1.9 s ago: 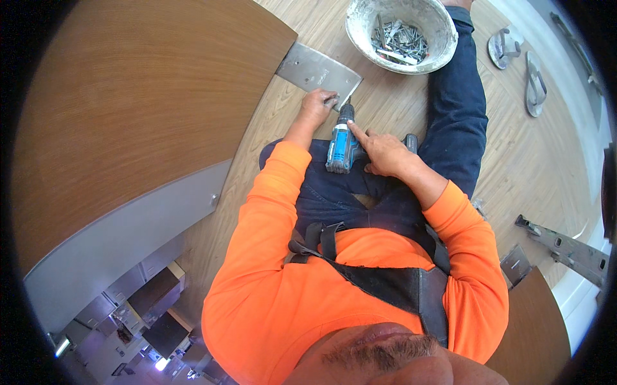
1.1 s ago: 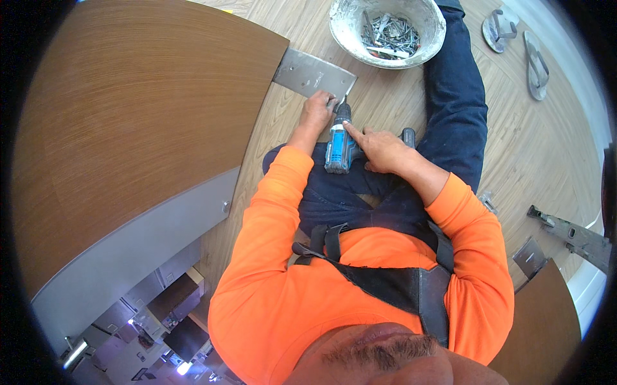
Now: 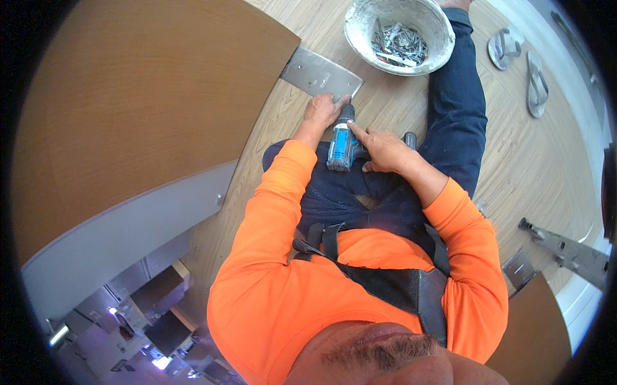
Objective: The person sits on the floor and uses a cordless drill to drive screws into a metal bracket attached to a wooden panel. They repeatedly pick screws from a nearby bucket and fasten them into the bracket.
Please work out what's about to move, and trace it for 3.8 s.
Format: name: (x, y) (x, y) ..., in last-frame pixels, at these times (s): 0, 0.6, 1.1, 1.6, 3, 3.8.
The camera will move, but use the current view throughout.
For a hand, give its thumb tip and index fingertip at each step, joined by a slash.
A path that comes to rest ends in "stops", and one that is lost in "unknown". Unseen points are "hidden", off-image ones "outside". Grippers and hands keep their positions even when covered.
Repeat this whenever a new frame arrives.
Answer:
blue and black cordless drill: (341, 143) (360, 130) (361, 114) (356, 129) stops
left hand: (346, 96)/(331, 103) (259, 117)/(277, 121) (253, 197)/(247, 211) (261, 193)/(252, 209) unknown
right hand: (371, 168)/(353, 121) (386, 141)/(368, 103) (382, 127)/(370, 92) (355, 96)/(360, 90) (355, 93)/(359, 92) (361, 93)/(365, 92)

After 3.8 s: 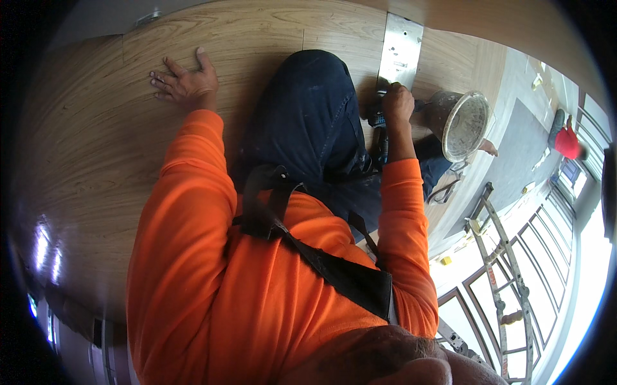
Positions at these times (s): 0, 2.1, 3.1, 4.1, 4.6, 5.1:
blue and black cordless drill: (377, 118) (377, 118) (393, 113) (433, 121) stops
right hand: (392, 91)/(391, 91) (392, 90)/(391, 90) (380, 124)/(416, 112) (421, 126)/(421, 124) stops

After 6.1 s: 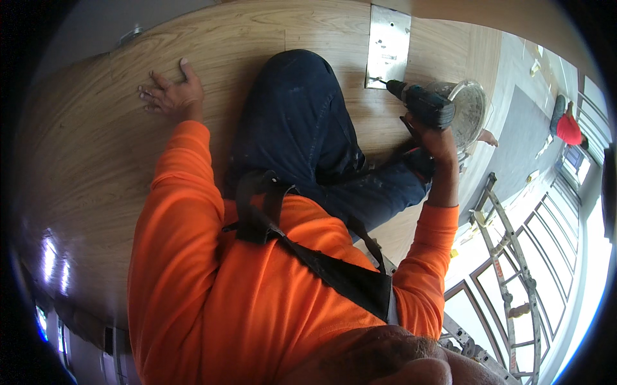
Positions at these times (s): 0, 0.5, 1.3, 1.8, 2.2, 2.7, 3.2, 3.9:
right hand: (407, 118)/(412, 101) (411, 112)/(420, 97) (410, 112)/(418, 100) (412, 111)/(420, 97) (408, 114)/(412, 100) (406, 116)/(411, 101) (405, 111)/(410, 94) (408, 105)/(415, 89)

